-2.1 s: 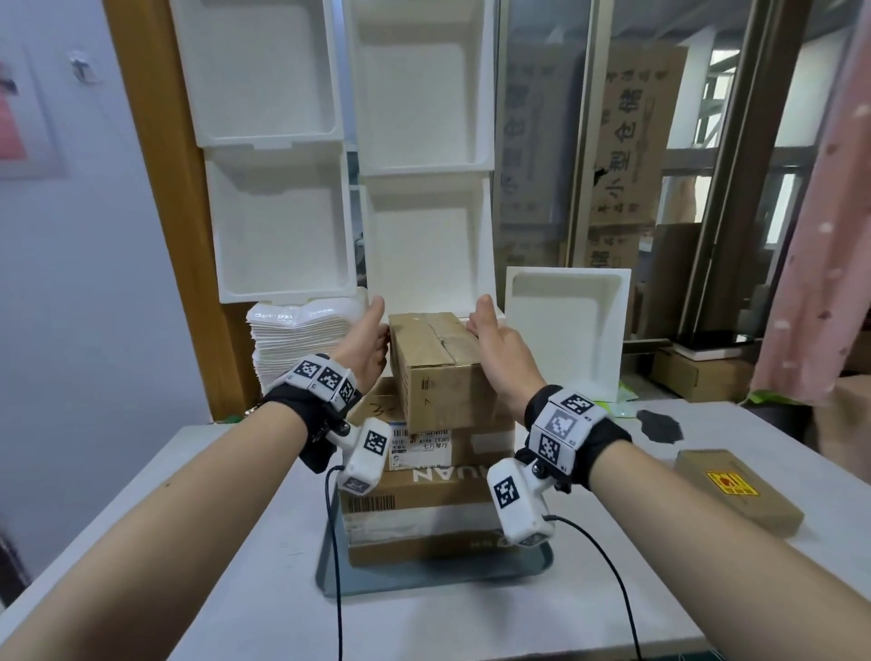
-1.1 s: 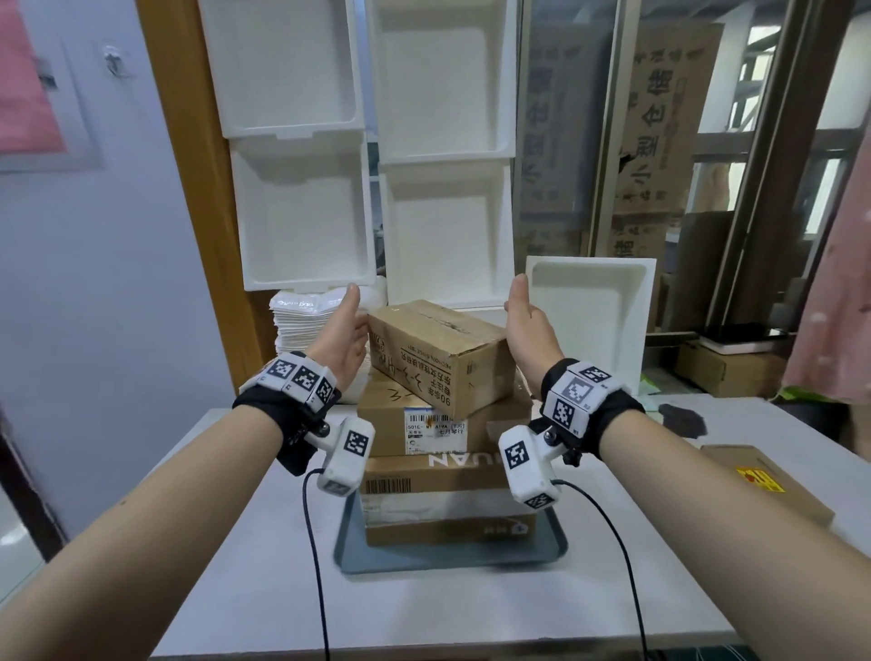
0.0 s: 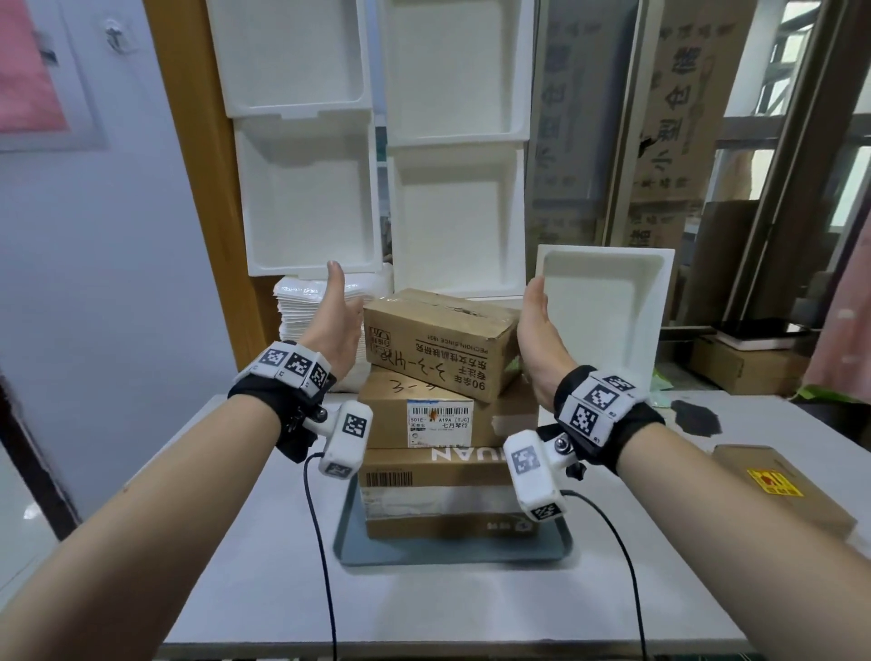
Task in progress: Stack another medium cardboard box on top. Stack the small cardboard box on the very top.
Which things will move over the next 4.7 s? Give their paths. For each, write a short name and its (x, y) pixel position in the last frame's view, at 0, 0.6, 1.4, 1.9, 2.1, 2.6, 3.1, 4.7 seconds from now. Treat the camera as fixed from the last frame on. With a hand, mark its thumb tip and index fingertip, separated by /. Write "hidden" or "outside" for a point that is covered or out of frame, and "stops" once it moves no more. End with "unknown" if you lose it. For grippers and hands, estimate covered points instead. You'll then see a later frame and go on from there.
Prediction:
medium cardboard box with handwritten numbers: (441, 342) (438, 338) (441, 339) (444, 343) (447, 341) (452, 343) (467, 349) (467, 349)
left hand: (333, 261)/(368, 303) (334, 260)/(381, 302) (349, 255)/(394, 301) (344, 272)/(416, 310) (345, 275)/(417, 313) (358, 272)/(422, 314) (353, 201)/(374, 250) (748, 431)/(729, 468)
right hand: (537, 275)/(541, 286) (529, 259)/(507, 290) (541, 267)/(489, 304) (546, 277)/(487, 304) (548, 274)/(485, 304) (552, 281)/(487, 311) (599, 264)/(568, 292) outside/(847, 477)

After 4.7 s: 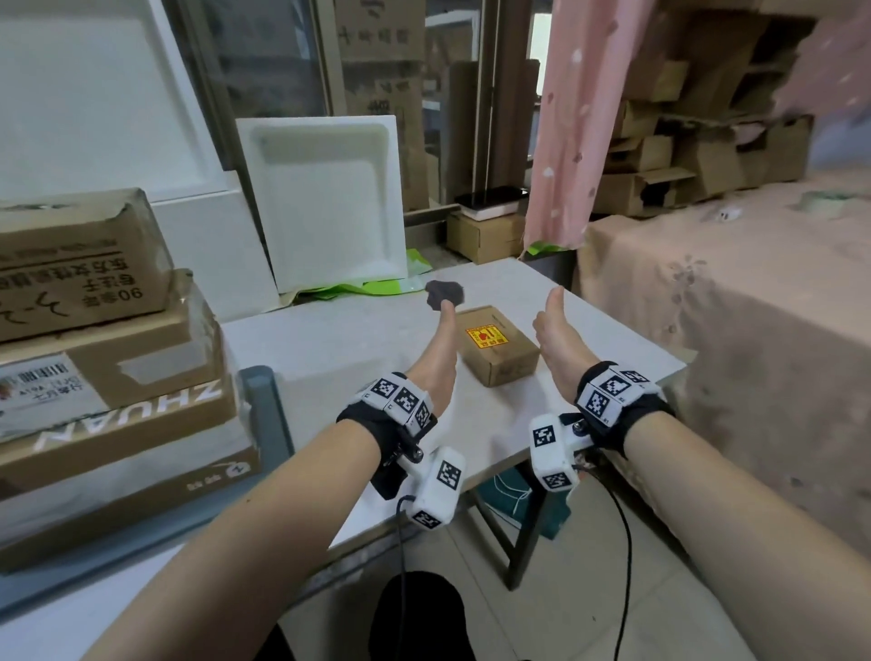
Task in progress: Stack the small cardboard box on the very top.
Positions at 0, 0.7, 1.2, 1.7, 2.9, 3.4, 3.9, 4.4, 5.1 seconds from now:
small cardboard box with yellow sticker: (494, 345) (474, 339) (394, 238) (140, 124) outside outside outside outside outside
left hand: (446, 298)/(451, 336) (440, 294)/(484, 320) (334, 176)/(409, 221) outside/(154, 97) outside outside outside outside outside
right hand: (548, 284)/(536, 316) (521, 299)/(492, 325) (446, 175)/(403, 227) (196, 1)/(132, 117) outside/(55, 94) outside/(34, 67) outside/(60, 75) outside/(95, 87) outside/(53, 72)

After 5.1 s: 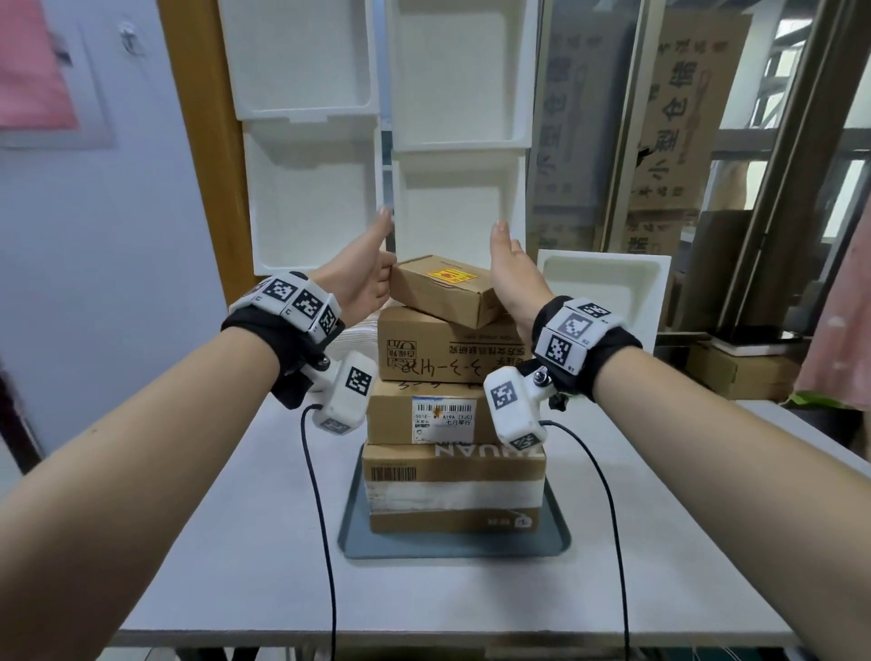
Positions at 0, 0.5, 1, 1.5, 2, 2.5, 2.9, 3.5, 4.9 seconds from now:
small cardboard box with yellow sticker: (448, 289) (447, 292) (457, 291) (463, 290) (458, 288) (506, 289) stops
left hand: (390, 209)/(392, 261) (387, 218)/(393, 271) (405, 209)/(407, 266) (414, 217)/(405, 271) (404, 217)/(398, 271) (382, 214)/(390, 266) (324, 296)/(337, 337) (322, 409)/(338, 447) (402, 419)/(449, 437)
right hand: (499, 219)/(511, 237) (505, 213)/(503, 247) (508, 221)/(513, 247) (513, 223)/(513, 257) (509, 231)/(511, 269) (524, 227)/(518, 263) (574, 294)/(555, 330) (565, 405)/(549, 438) (600, 426)/(552, 439)

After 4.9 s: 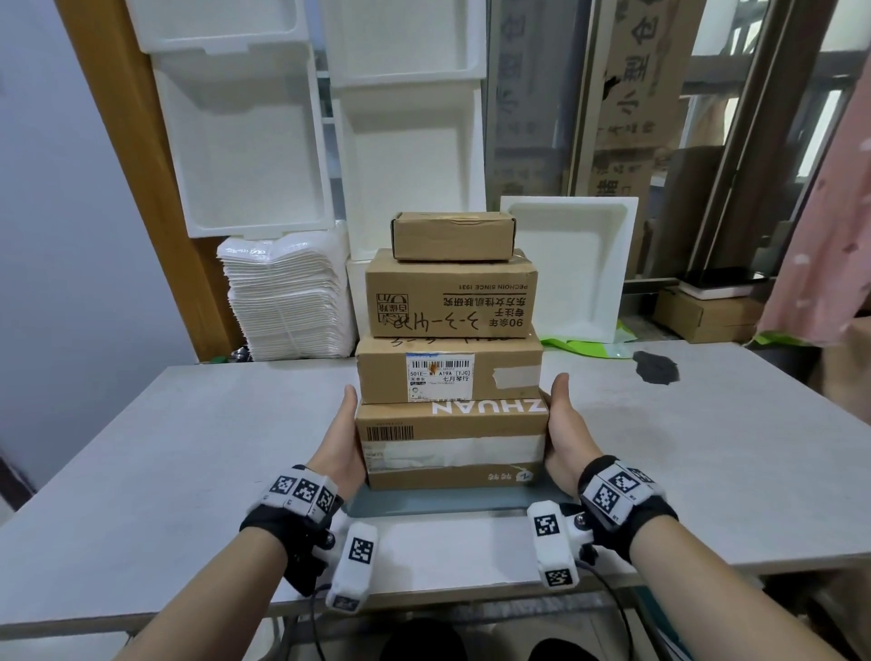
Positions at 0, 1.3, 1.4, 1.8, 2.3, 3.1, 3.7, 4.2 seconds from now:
left hand: (352, 384)/(405, 400) (338, 372)/(386, 393) (325, 351)/(364, 375) (345, 335)/(406, 356) (321, 293)/(353, 315) (330, 276)/(379, 290) (352, 187)/(384, 227) (353, 190)/(385, 229)
right hand: (560, 378)/(512, 395) (564, 374)/(521, 393) (574, 352)/(534, 371) (554, 337)/(509, 362) (575, 300)/(535, 316) (555, 268)/(513, 293) (534, 198)/(507, 231) (531, 206)/(507, 236)

